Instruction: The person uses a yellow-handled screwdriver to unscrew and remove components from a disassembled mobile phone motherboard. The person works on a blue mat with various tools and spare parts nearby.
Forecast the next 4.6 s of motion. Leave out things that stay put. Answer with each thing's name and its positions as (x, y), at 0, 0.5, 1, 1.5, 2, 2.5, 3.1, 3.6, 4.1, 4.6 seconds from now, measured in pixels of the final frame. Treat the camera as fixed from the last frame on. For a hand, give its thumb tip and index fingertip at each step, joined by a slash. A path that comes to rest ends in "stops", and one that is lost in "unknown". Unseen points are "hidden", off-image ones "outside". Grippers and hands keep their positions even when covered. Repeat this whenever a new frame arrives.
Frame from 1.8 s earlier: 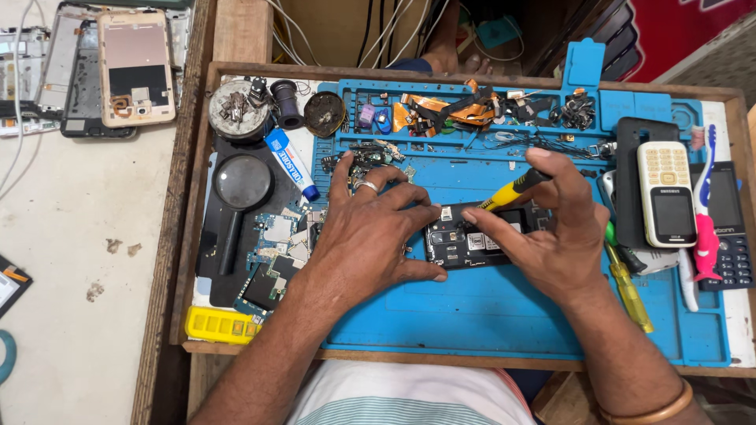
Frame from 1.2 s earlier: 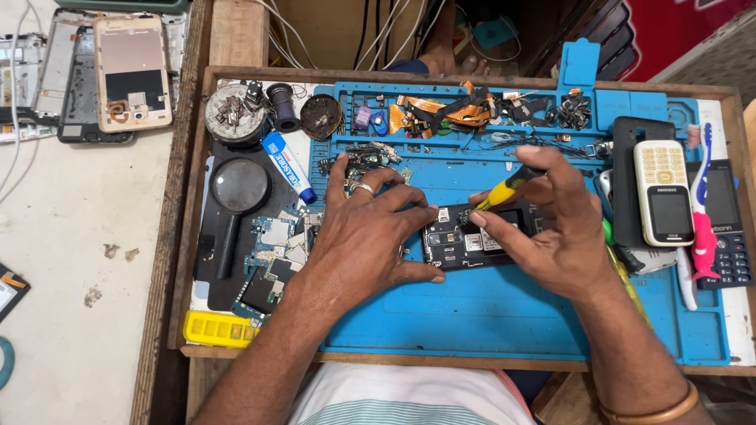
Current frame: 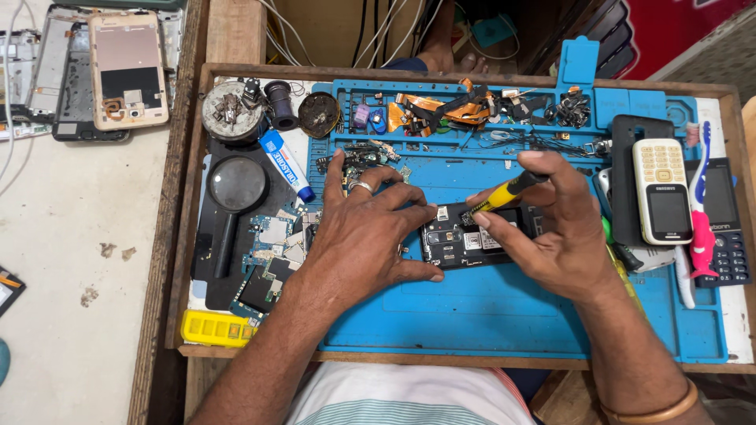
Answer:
yellow and black screwdriver: (501, 196) (500, 199) (506, 191) (503, 191) (504, 194) (506, 189) (507, 189) (502, 200) (505, 192) (514, 187)
right hand: (478, 218)/(522, 150) (477, 219)/(525, 158) (477, 215)/(534, 146) (477, 219)/(525, 146) (487, 221)/(525, 148) (487, 215)/(532, 142) (488, 214)/(534, 143) (472, 221)/(530, 163) (483, 216)/(533, 146) (494, 211)/(561, 138)

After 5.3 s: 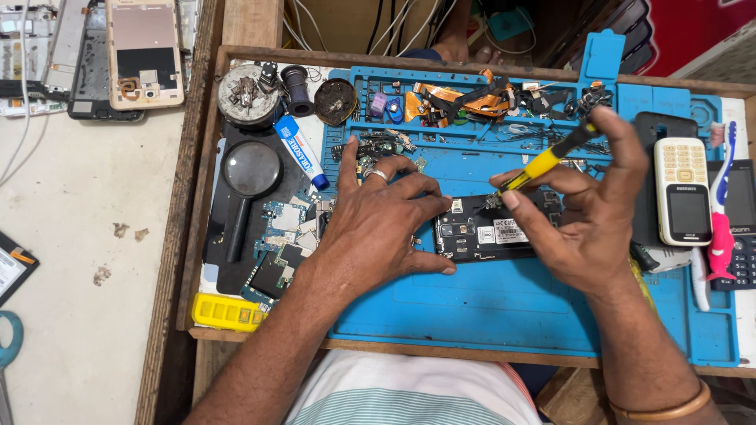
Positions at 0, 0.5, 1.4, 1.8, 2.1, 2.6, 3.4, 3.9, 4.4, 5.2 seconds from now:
yellow and black screwdriver: (542, 164) (526, 168) (517, 180) (518, 181) (523, 181) (521, 181) (536, 174) (511, 178) (522, 178) (537, 173)
black disassembled smartphone: (497, 226) (498, 226) (497, 227) (496, 227) (498, 227) (497, 227) (497, 226) (494, 233) (479, 236) (480, 239)
left hand: (448, 279)/(441, 206) (449, 279)/(442, 206) (448, 277)/(444, 206) (449, 278)/(443, 205) (449, 279)/(443, 206) (448, 280)/(443, 207) (452, 283)/(442, 208) (458, 243)/(450, 233) (450, 269)/(431, 216) (415, 238)/(440, 208)
right hand: (509, 192)/(594, 116) (499, 201)/(574, 122) (487, 209)/(550, 139) (492, 208)/(551, 136) (499, 209)/(563, 136) (498, 212)/(562, 135) (506, 207)/(581, 123) (486, 215)/(558, 125) (494, 217)/(564, 134) (507, 208)/(589, 123)

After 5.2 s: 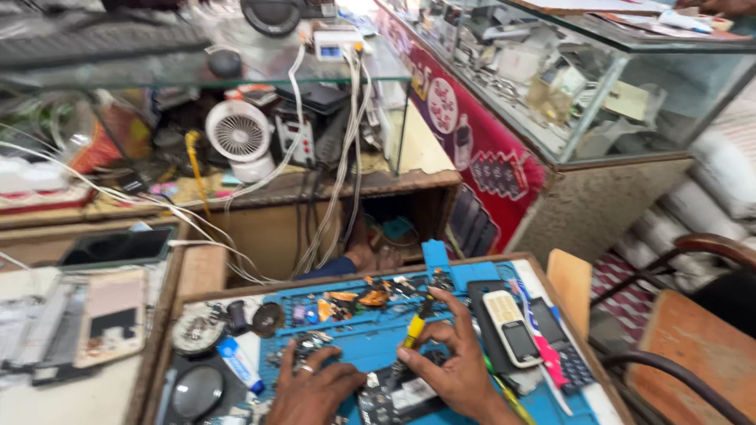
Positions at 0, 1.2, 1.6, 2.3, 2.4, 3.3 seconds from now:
yellow and black screwdriver: (416, 327) (439, 311) (441, 311) (447, 348) (456, 363) (426, 379)
black disassembled smartphone: (404, 392) (411, 376) (415, 378) (423, 376) (421, 376) (417, 380)
left hand: (350, 404)/(367, 370) outside/(375, 341) (368, 421)/(380, 353) outside/(387, 372) outside/(386, 372) outside/(393, 349)
right hand: (404, 356)/(435, 291) (424, 329)/(460, 283) (428, 330)/(462, 283) (430, 366)/(452, 335) (435, 387)/(455, 363) (415, 397)/(445, 349)

